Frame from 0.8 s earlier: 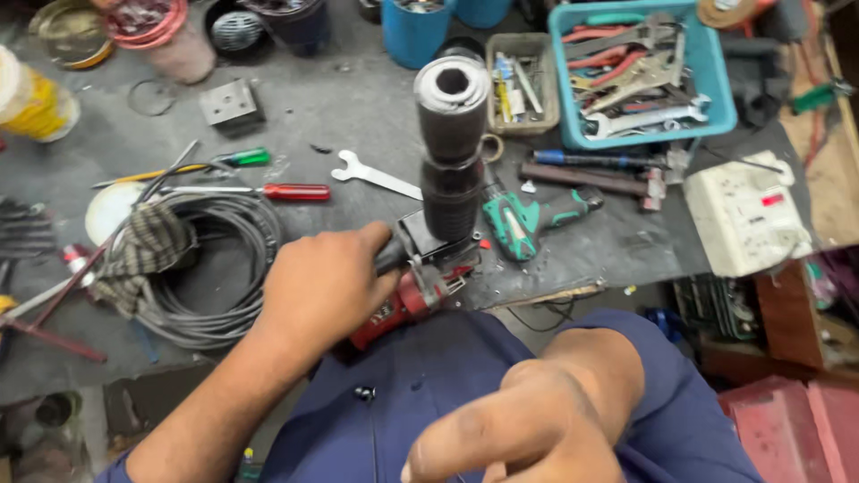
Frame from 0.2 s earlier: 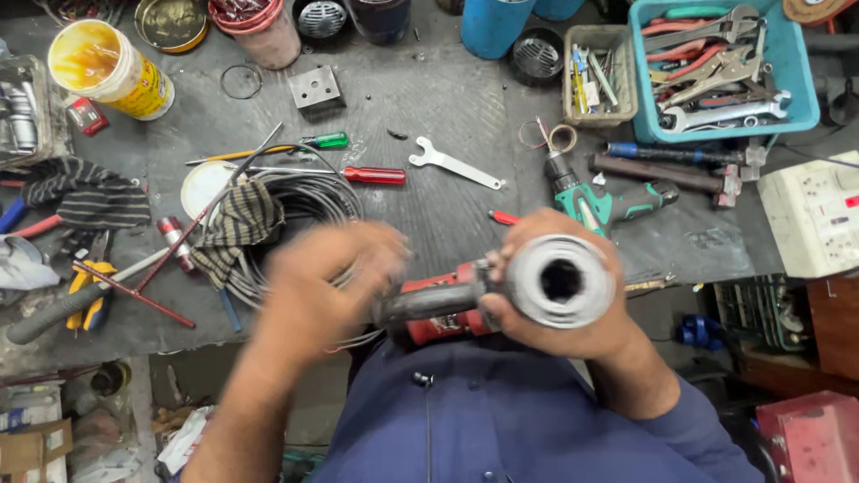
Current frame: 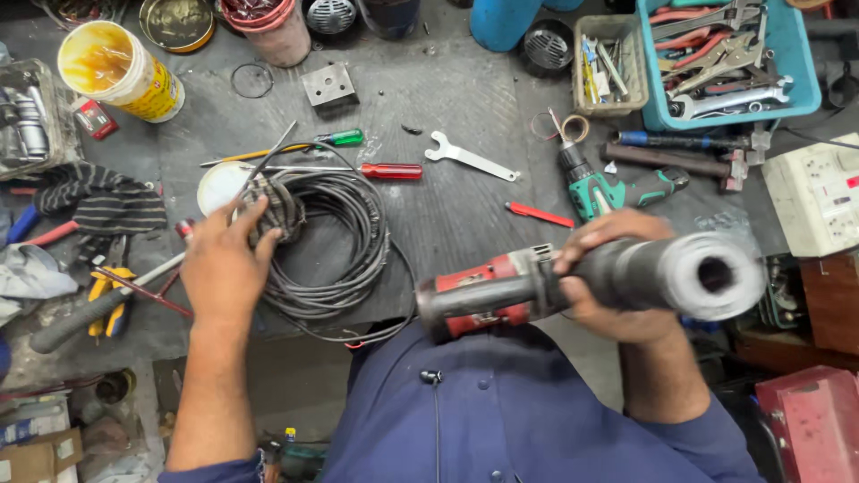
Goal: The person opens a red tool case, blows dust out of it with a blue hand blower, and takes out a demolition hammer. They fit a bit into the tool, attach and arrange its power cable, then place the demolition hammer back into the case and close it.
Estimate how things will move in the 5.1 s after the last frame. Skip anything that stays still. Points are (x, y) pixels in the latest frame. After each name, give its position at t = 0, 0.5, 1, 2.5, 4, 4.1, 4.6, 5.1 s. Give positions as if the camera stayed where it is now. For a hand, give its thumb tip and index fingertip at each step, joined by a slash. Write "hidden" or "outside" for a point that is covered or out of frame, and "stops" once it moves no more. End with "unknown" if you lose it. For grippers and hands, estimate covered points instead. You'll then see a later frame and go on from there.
red and grey demolition hammer: (564, 282) (587, 294) (604, 357) (694, 442) outside outside outside (854, 462)
coiled black power cable: (322, 241) (322, 241) (318, 246) (374, 267) outside outside outside outside
dark checked rag: (272, 208) (63, 167) (63, 167) hidden hidden hidden hidden hidden
left hand: (282, 229)/(261, 200) (227, 198)/(176, 147) (302, 220)/(292, 169) (312, 257)/(320, 220) outside outside outside outside
right hand: (561, 278)/(594, 235) (665, 284)/(707, 272) (686, 395)/(722, 390) outside outside outside (852, 430)/(849, 418) (845, 423)/(847, 419)

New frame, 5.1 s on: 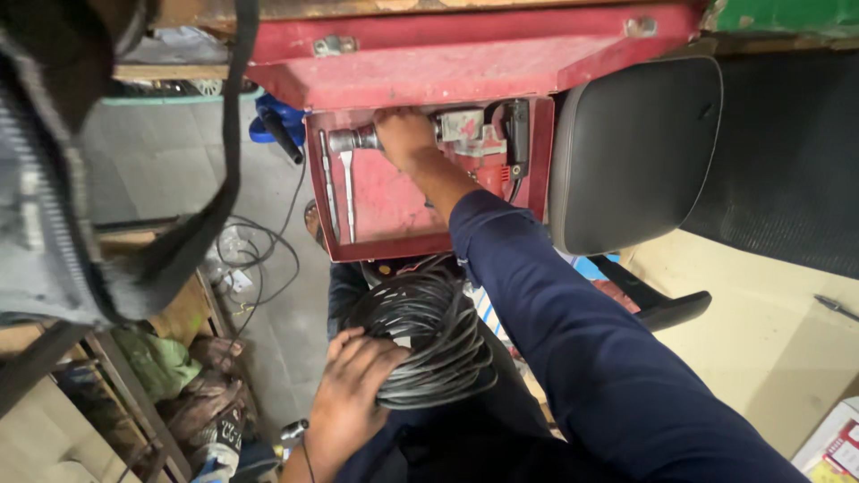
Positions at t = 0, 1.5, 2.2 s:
coiled black power cable: (419, 342) (401, 181) (401, 187)
left hand: (378, 391)/(403, 350) (437, 181)/(402, 111) (467, 218)/(415, 134)
right hand: (386, 126)/(382, 115) (443, 202)/(469, 167) (445, 190)/(464, 141)

